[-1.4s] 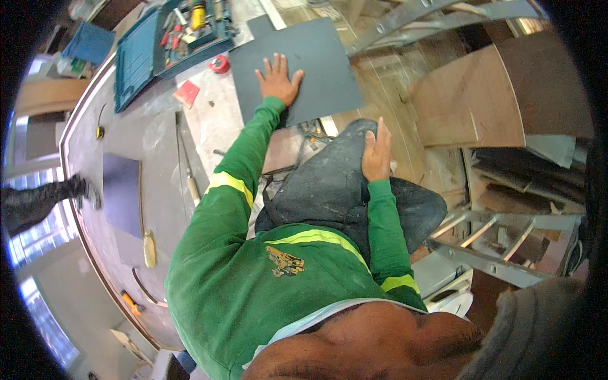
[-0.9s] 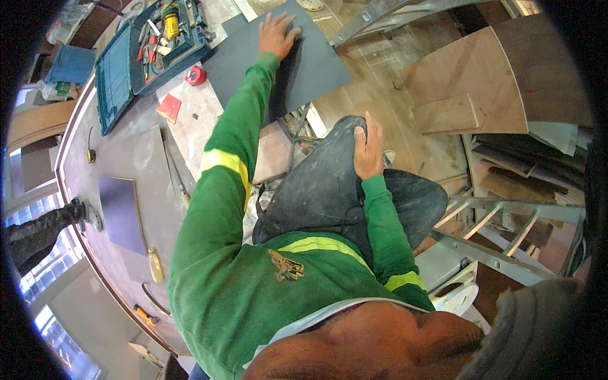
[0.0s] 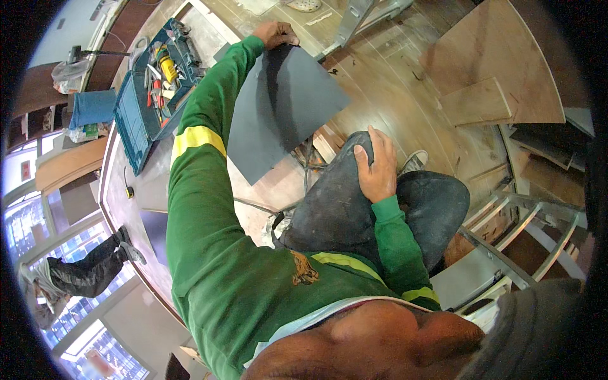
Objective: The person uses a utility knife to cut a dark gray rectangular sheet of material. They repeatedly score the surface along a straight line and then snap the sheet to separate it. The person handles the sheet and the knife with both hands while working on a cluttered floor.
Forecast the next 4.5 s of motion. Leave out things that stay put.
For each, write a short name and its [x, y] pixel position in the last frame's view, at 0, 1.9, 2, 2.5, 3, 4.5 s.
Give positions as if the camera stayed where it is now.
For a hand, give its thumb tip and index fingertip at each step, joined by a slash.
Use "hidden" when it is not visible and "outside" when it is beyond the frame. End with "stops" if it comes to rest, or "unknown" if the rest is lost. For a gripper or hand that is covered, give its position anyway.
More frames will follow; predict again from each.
dark gray laminated plywood panel: [274, 106] [275, 131] [275, 130] [272, 129] [272, 127] [270, 132]
left hand: [296, 41]/[292, 41] [235, 146]/[217, 151] [235, 146]/[216, 151] [234, 150]/[218, 150] stops
right hand: [359, 148]/[374, 127] [302, 61]/[313, 68] [301, 61]/[312, 67] [279, 61]/[285, 60] [287, 52]/[290, 59] [287, 56]/[302, 53]

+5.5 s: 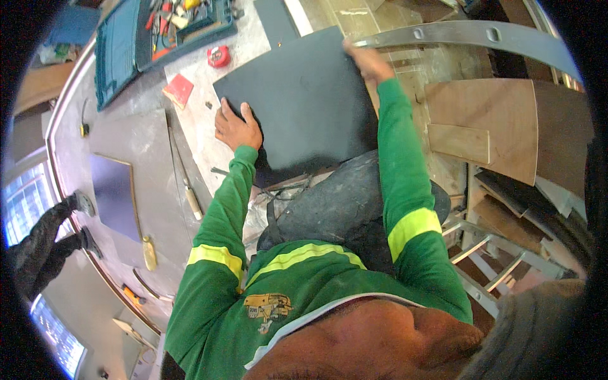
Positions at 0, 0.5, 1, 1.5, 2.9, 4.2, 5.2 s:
dark gray laminated plywood panel: [299, 104] [271, 103] [277, 172] [306, 186] [304, 203] [327, 191] [369, 169]
left hand: [245, 106]/[222, 101] [179, 134]/[171, 118] [187, 172]/[179, 150] [183, 190]/[186, 177] [180, 158]/[189, 145] [243, 142]/[249, 147] [280, 231]/[287, 224]
right hand: [341, 46]/[344, 50] [393, 113]/[398, 80] [405, 186]/[414, 181] [391, 210]/[395, 218] [413, 191]/[402, 165] [406, 242]/[401, 221] [431, 147]/[425, 142]

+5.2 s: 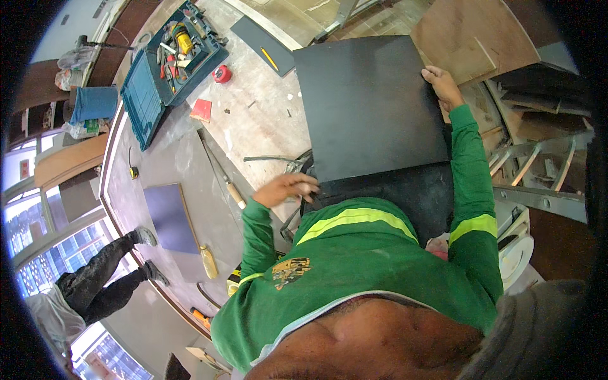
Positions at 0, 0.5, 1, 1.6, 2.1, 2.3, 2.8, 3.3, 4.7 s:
dark gray laminated plywood panel: [371, 106] [367, 117] [373, 62] [395, 47] [420, 43] [483, 80] [486, 72] [455, 89] [299, 81]
left hand: [307, 186]/[315, 181] [311, 85]/[314, 86] [304, 3]/[302, 11] outside [406, 6]/outside [527, 124]/[471, 11] [514, 216]/[515, 121] [480, 171]/[436, 72] [287, 19]/[284, 22]
right hand: [422, 69]/[419, 70] [424, 79]/[423, 79] [408, 61]/[400, 57] [413, 71]/[404, 76] [438, 42]/[426, 45] [454, 38]/[442, 40] [459, 52]/[445, 56] [474, 33]/[471, 33] [328, 109]/[327, 113]

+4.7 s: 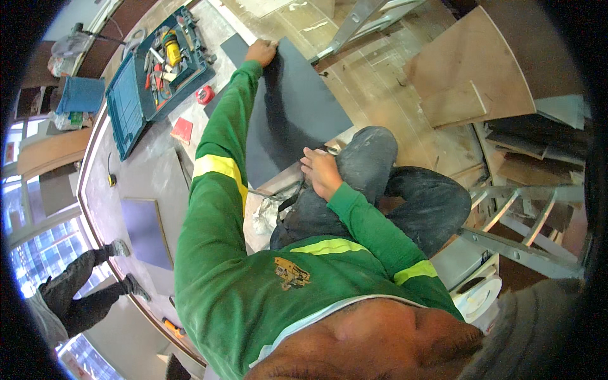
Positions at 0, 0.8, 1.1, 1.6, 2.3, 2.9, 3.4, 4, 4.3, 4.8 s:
dark gray laminated plywood panel: [283, 112] [275, 137] [276, 138] [276, 138] [276, 138] [279, 136] stops
long metal file with pale wooden handle: [181, 166] [181, 166] [181, 166] [196, 186] [270, 185] [388, 183] [392, 180] [333, 114] [314, 90] [302, 86]
left hand: [281, 42]/[277, 44] [274, 85]/[253, 74] [274, 89]/[250, 76] [207, 187]/[195, 189] [274, 153]/[264, 147] [319, 135]/[296, 113] [317, 99]/[300, 76] [296, 64]/[287, 55] [288, 60]/[284, 57] [292, 62]/[285, 60]
right hand: [309, 148]/[307, 151] [351, 175]/[343, 164] [346, 164]/[336, 153] [349, 172]/[337, 158] [297, 192]/[298, 160] [379, 172]/[376, 172] [378, 174]/[374, 173] [345, 114]/[342, 107] [327, 96]/[328, 84] [316, 97]/[317, 81]

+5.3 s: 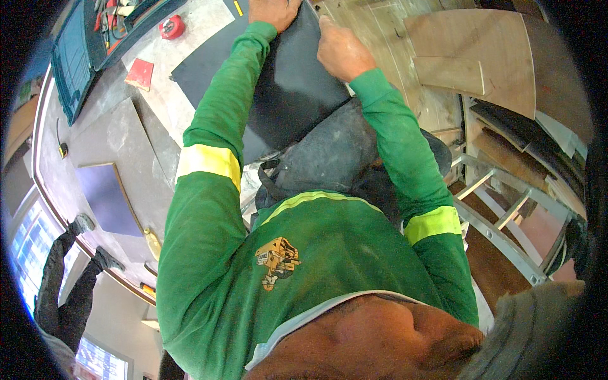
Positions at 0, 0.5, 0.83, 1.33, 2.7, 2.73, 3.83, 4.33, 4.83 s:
long metal file with pale wooden handle: [325, 33] [318, 15] [316, 13] [322, 24] [326, 31] [325, 32] [335, 46] [330, 31] [336, 50]
left hand: outside outside outside outside [295, 1]/outside [295, 0]/outside [305, 17]/outside [307, 13]/outside [296, 6]/outside
right hand: [327, 39]/[328, 31] [319, 21]/[323, 16] [316, 21]/[319, 18] [322, 27]/[326, 22] [324, 40]/[327, 26] [323, 41]/[325, 26] [337, 56]/[335, 33] [331, 36]/[332, 23] [336, 63]/[338, 42]

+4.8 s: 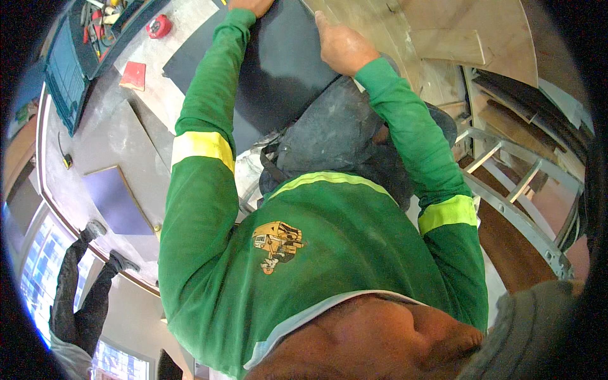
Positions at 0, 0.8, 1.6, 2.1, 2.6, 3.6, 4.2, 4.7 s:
long metal file with pale wooden handle: [323, 27] [324, 26] [325, 26] [335, 43] [334, 44] [337, 47] [341, 57] [344, 59]
left hand: outside outside outside [305, 43]/[275, 14] [305, 42]/[274, 12] [310, 44]/[279, 10] unknown
right hand: [325, 39]/[324, 19] [327, 40]/[325, 22] [332, 33]/[324, 15] [340, 59]/[335, 35] [340, 53]/[333, 34] [341, 65]/[340, 45] [346, 73]/[344, 52] [353, 79]/[346, 57]

